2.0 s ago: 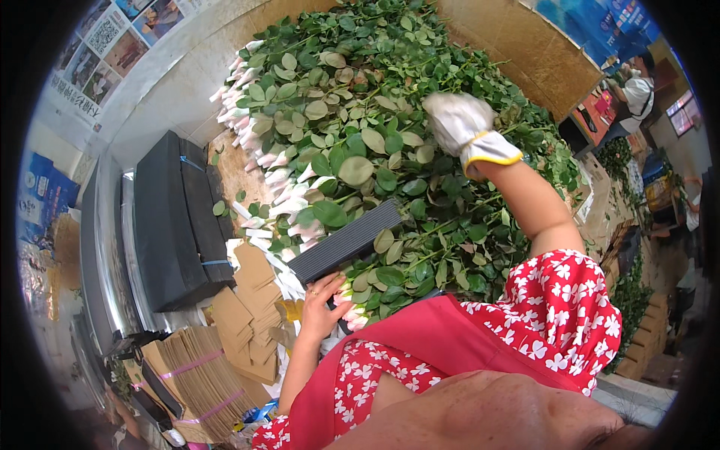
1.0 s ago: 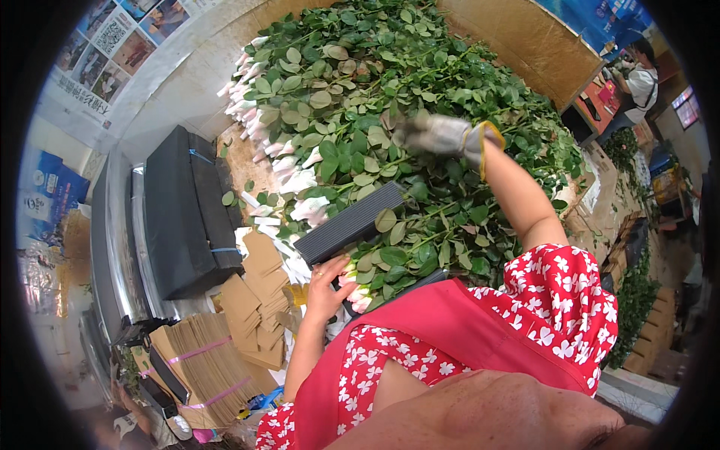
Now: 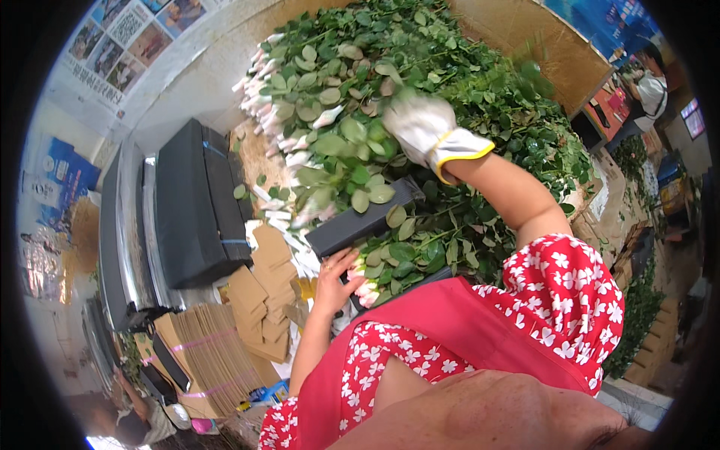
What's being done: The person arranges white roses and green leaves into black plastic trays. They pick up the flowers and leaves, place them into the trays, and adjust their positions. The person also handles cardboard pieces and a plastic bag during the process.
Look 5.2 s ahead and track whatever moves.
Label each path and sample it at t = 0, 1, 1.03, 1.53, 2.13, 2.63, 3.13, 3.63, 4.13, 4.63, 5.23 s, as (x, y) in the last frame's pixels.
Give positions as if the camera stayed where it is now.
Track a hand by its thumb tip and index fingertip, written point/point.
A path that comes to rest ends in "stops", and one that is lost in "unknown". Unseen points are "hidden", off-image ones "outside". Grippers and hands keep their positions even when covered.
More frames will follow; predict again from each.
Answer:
long-stemmed pink rose with leaves: (377, 152) (409, 196) (408, 215) (383, 231) (395, 239) (417, 225) (362, 235) (364, 239) (356, 249) stops
white mesh bud sleeve: (309, 214) (333, 257) (343, 266) (333, 241) (377, 251) (370, 245) (372, 253) (375, 256) (337, 283) hidden hidden
left hand: (361, 282)/(355, 255) (358, 281)/(351, 258) (358, 281)/(350, 258) (356, 270)/(350, 247) (356, 261)/(358, 246) (351, 249)/(363, 242) (369, 270)/(363, 248) (369, 269)/(365, 251) (368, 266)/(358, 241) (371, 273)/(360, 248) (371, 275)/(355, 251)
right hand: (398, 131)/(397, 127) (438, 177)/(435, 159) (442, 202)/(439, 183) (370, 246)/(365, 233) (401, 241)/(393, 236) (423, 222)/(424, 217) (380, 236)/(363, 235) (384, 239)/(367, 236) (346, 289)/(324, 275) (376, 256)/(375, 249) (371, 247)/(369, 240)

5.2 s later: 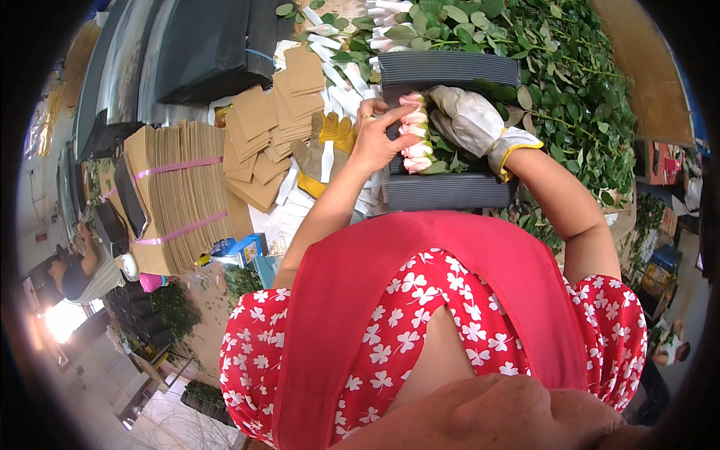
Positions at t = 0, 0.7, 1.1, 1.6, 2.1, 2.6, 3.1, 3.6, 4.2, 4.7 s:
long-stemmed pink rose with leaves: (436, 103) hidden hidden (403, 119) hidden hidden hidden hidden hidden hidden
rose bouquet in black corrugated wrapper: (448, 133) (448, 133) (448, 133) (448, 133) (448, 133) (448, 133) (453, 145) (459, 143) (439, 131) (449, 125)
small brown cardboard piece: (304, 70) (304, 70) (295, 71) (473, 174) (438, 131) (432, 133) (429, 127) (420, 150) hidden hidden
left hand: (416, 143)/(411, 108) (419, 140)/(412, 115) (426, 129)/(425, 99) (419, 135)/(412, 104) (412, 134)/(409, 110) (423, 166)/(434, 122) (418, 160)/(432, 124) (391, 149)/(423, 120) (416, 163)/(418, 93) (427, 137)/(433, 112)
right hand: (437, 111)/(438, 104) (350, 104)/(347, 92) (300, 81)/(302, 78) (471, 107)/(438, 63) (448, 120)/(451, 132) (444, 129)/(460, 130) (456, 85)/(458, 79) (434, 206)/(426, 179) (428, 123)/(422, 107) (510, 139)/(508, 101)

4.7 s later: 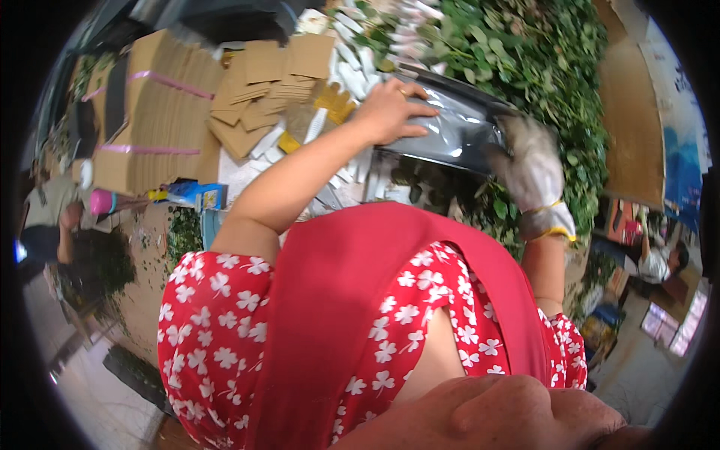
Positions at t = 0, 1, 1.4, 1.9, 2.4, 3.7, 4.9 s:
rose bouquet in black corrugated wrapper: (448, 124) (418, 112) (426, 114) (433, 128) (435, 118) (425, 124) (454, 128)
grey metal stapler: hidden hidden hidden (265, 171) (324, 141) (350, 140) (333, 42)
bunch of white mesh sleeves: (261, 166) (255, 194) (251, 191) (229, 198) hidden hidden hidden
left hand: (421, 132)/(434, 112) (314, 172)/(288, 158) (316, 172)/(302, 151) (284, 186)/(256, 186) (330, 183)/(326, 145) (335, 167)/(357, 143) (348, 74)/(340, 63)
right hand: (500, 150)/(507, 117) (416, 89)/(429, 73) (419, 93)/(433, 76) (420, 95)/(427, 84) (413, 102)/(422, 88) (441, 95)/(429, 78) (428, 107)/(422, 88)

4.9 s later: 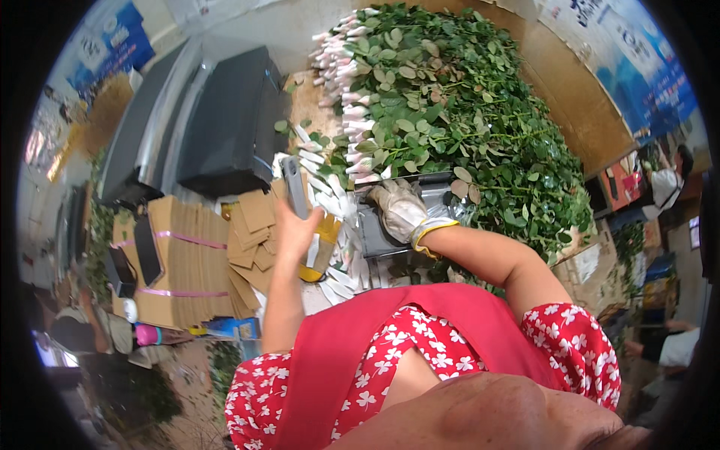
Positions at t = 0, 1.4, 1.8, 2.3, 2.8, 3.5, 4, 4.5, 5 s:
rose bouquet in black corrugated wrapper: (411, 214) (408, 214) (404, 216) (404, 216) (404, 216) (404, 216) (404, 216) (404, 216) (386, 210)
grey metal stapler: (295, 188) (456, 208) (462, 241) (345, 286) hidden hidden hidden hidden hidden
left hand: (316, 209)/(307, 202) (408, 221)/(416, 202) (356, 284)/(353, 268) (286, 365)/(279, 358) (292, 325)/(288, 315) (257, 326)/(256, 318) (261, 326)/(266, 319) (453, 178)/(460, 168) (439, 174)/(435, 166)
right hand: (385, 207)/(374, 195) (476, 219)/(467, 205) (475, 256)/(464, 245) (362, 299)/(355, 289) (348, 316)/(347, 309) (228, 328)/(235, 320) (320, 326)/(323, 318) (452, 260)/(445, 259) (435, 252)/(433, 251)

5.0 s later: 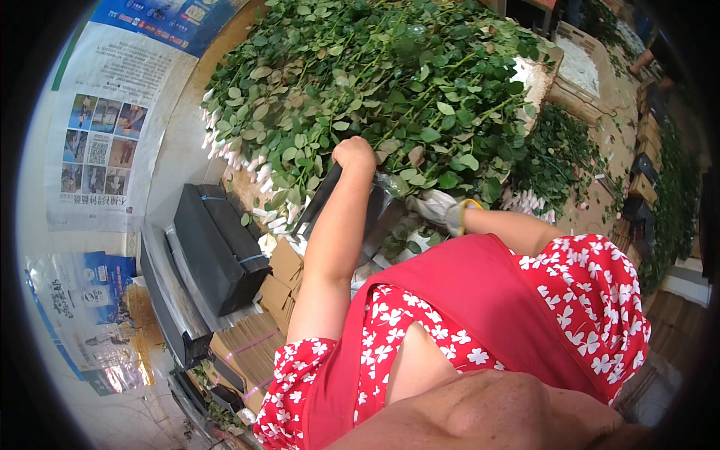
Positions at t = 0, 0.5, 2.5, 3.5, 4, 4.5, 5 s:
rose bouquet in black corrugated wrapper: (354, 208) (357, 204) (348, 207) (458, 183) (635, 260) (619, 246) (646, 321)
left hand: (360, 147)/(354, 143) (355, 297)/(353, 291) (315, 233)/(315, 224) (370, 251)/(375, 191) (565, 325)/(618, 315) (561, 226)/(571, 217) (624, 275)/(643, 270)
right hand: (417, 207)/(417, 207) (418, 210)/(425, 199) (346, 256)/(321, 248) (572, 108)/(560, 97) (626, 198)/(614, 180) (652, 253)/(653, 234) (626, 328)/(631, 311)

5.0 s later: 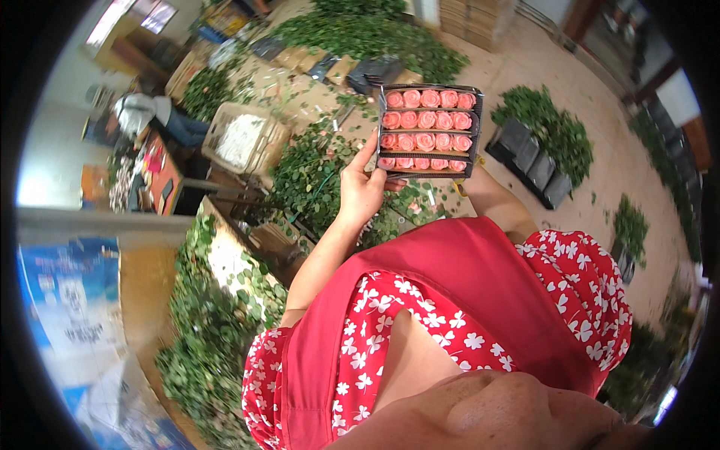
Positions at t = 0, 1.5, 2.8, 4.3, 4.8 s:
rose bouquet in black corrugated wrapper: (428, 132) (583, 130) (573, 146) hidden hidden
small brown cardboard piece: hidden hidden hidden outside (384, 414)
left hand: (379, 170)/(375, 131) (535, 173)/(544, 161) (410, 272)/(403, 271) outside (397, 409)/(394, 405)
right hand: (469, 119)/(451, 111) (558, 153)/(560, 154) (525, 143)/(524, 145) outside unknown

